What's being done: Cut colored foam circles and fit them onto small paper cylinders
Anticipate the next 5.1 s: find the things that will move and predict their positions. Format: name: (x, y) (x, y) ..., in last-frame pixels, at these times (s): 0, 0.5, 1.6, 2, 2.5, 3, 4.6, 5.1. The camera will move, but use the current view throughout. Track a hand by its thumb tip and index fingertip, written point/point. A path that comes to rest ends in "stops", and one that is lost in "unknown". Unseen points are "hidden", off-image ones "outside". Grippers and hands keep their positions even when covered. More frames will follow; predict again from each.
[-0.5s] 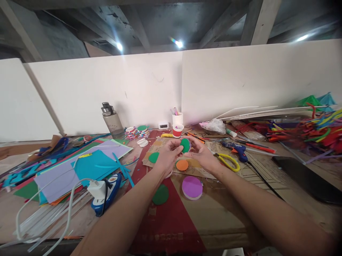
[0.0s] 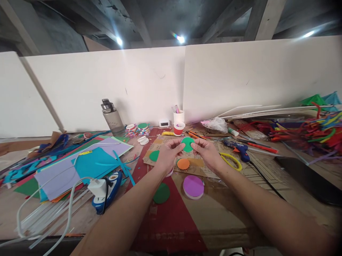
green foam circle: (188, 144) (188, 145) (170, 139) (172, 140) (176, 143) (186, 150) (174, 141) (174, 141)
red-handled scissors: hidden hidden (214, 156) (217, 150) (197, 141) (202, 143) (192, 153) (193, 153)
left hand: (188, 144)/(185, 143) (187, 143)/(186, 147) (173, 136)/(169, 138) (176, 138)/(172, 138) (180, 141)/(178, 142) (192, 148)/(189, 148) (180, 137)/(175, 140) (181, 138)/(176, 139)
right hand: (190, 144)/(192, 148) (190, 145)/(192, 148) (215, 158)/(216, 154) (216, 153)/(214, 146) (187, 143)/(188, 137) (189, 148)/(193, 140) (185, 156)/(187, 159) (186, 155)/(187, 159)

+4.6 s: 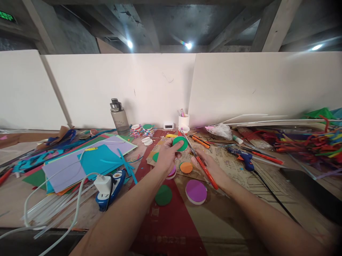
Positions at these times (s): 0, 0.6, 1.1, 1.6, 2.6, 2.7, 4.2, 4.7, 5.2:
green foam circle: (180, 144) (180, 144) (180, 144) (181, 145) (181, 147) (180, 147) (184, 156) (190, 160) (191, 151)
red-handled scissors: (197, 157) (198, 157) (197, 156) hidden (199, 158) (199, 158) (203, 152) (203, 154) (211, 149)
left hand: (187, 141)/(181, 143) (188, 142)/(182, 142) (186, 141)/(182, 141) (188, 143)/(182, 144) (188, 147)/(183, 147) (188, 148)/(183, 147) (188, 158)/(185, 160) (194, 163)/(188, 163) (196, 150)/(190, 150)

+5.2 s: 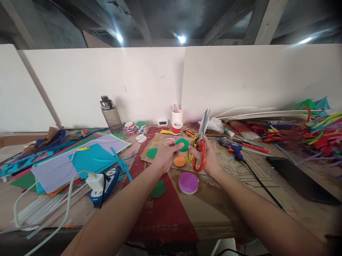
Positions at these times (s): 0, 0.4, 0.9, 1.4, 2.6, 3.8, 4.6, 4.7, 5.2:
green foam circle: (182, 145) (179, 142) (173, 139) (173, 140) (182, 152) (174, 137) (174, 138) stops
red-handled scissors: (201, 142) (198, 144) (190, 151) (190, 152) (194, 147) (191, 151) stops
left hand: (187, 144)/(182, 145) (183, 140)/(178, 141) (178, 136)/(174, 135) (178, 137)/(175, 137) (188, 153)/(182, 147) (177, 136)/(173, 138) (177, 137)/(173, 138) (177, 137)/(173, 138) (179, 139)/(175, 139)
right hand: (187, 146)/(193, 140) (186, 148)/(189, 141) (182, 155)/(188, 157) (182, 154)/(189, 157) (184, 151)/(188, 141) (184, 152)/(187, 154) stops

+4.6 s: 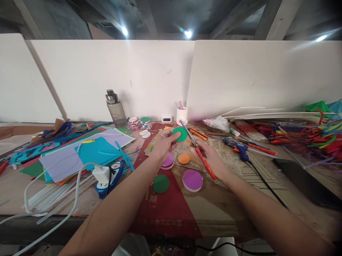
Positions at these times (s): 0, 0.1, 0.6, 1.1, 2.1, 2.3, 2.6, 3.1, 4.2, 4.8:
green foam circle: (180, 134) (180, 135) (181, 136) (181, 137) (178, 139) (176, 140) (176, 143) (175, 144) (180, 142) (191, 148)
red-handled scissors: (197, 148) (197, 148) (198, 148) (198, 147) (199, 150) (199, 150) (200, 152) (200, 153) (204, 155) (207, 164)
left hand: (184, 133)/(179, 135) (184, 133)/(179, 135) (185, 136)/(181, 136) (186, 136)/(181, 137) (184, 139)/(179, 139) (182, 141)/(178, 141) (180, 144)/(179, 143) (179, 145)/(178, 145) (185, 141)/(180, 141) (195, 145)/(192, 145)
right hand: (190, 150)/(196, 154) (190, 150)/(195, 154) (191, 151)/(193, 153) (191, 151)/(192, 152) (191, 154)/(194, 157) (191, 155)/(195, 158) (192, 159)/(199, 160) (193, 159)/(196, 160) (202, 154)/(202, 147) (192, 148)/(193, 150)

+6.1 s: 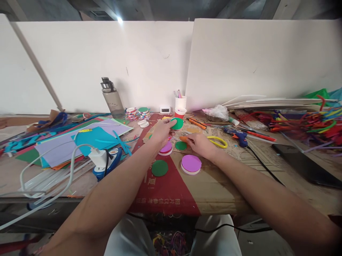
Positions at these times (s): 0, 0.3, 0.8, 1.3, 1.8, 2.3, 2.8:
green foam circle: (177, 124) (179, 125) (184, 139) (184, 146) stops
orange foam circle: hidden (181, 144) (183, 139) (185, 133) (187, 127) stops
lavender foam circle: hidden hidden (195, 130) (189, 132) (183, 128) (185, 129) (187, 128)
left hand: (181, 120)/(177, 122) (181, 122)/(178, 124) (185, 137)/(186, 135) (192, 132)/(190, 128) (189, 136)/(188, 131) (194, 135)/(191, 118) (196, 135)/(196, 120)
right hand: (186, 141)/(182, 144) (181, 150)/(179, 145) (198, 131)/(195, 133) (192, 130)/(190, 133) (190, 130)/(187, 134) (190, 130)/(188, 132) (192, 129)/(190, 134)

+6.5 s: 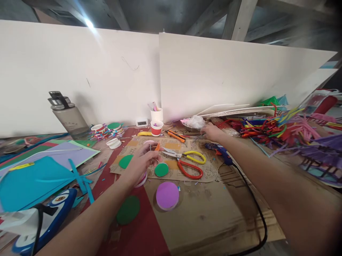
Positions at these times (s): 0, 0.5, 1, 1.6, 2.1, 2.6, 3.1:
orange foam circle: (157, 149) (155, 148) (156, 147) (158, 149) (162, 161) (162, 165) (162, 165)
lavender foam circle: hidden hidden hidden hidden (158, 161) (155, 165) (153, 167)
thin gray pen-like tool: hidden hidden hidden (194, 117) (158, 135) (166, 140) (164, 145)
left hand: (161, 152)/(160, 146) (159, 151)/(157, 144) (159, 152)/(158, 144) (161, 151)/(159, 147) (163, 168)/(165, 157) (165, 156)/(162, 154) (160, 149)/(158, 152)
right hand: (206, 135)/(202, 136) (206, 140)/(202, 138) (204, 131)/(202, 130) (199, 122)/(198, 124) (164, 146)/(161, 145) (168, 150)/(167, 149) (165, 156)/(164, 151)

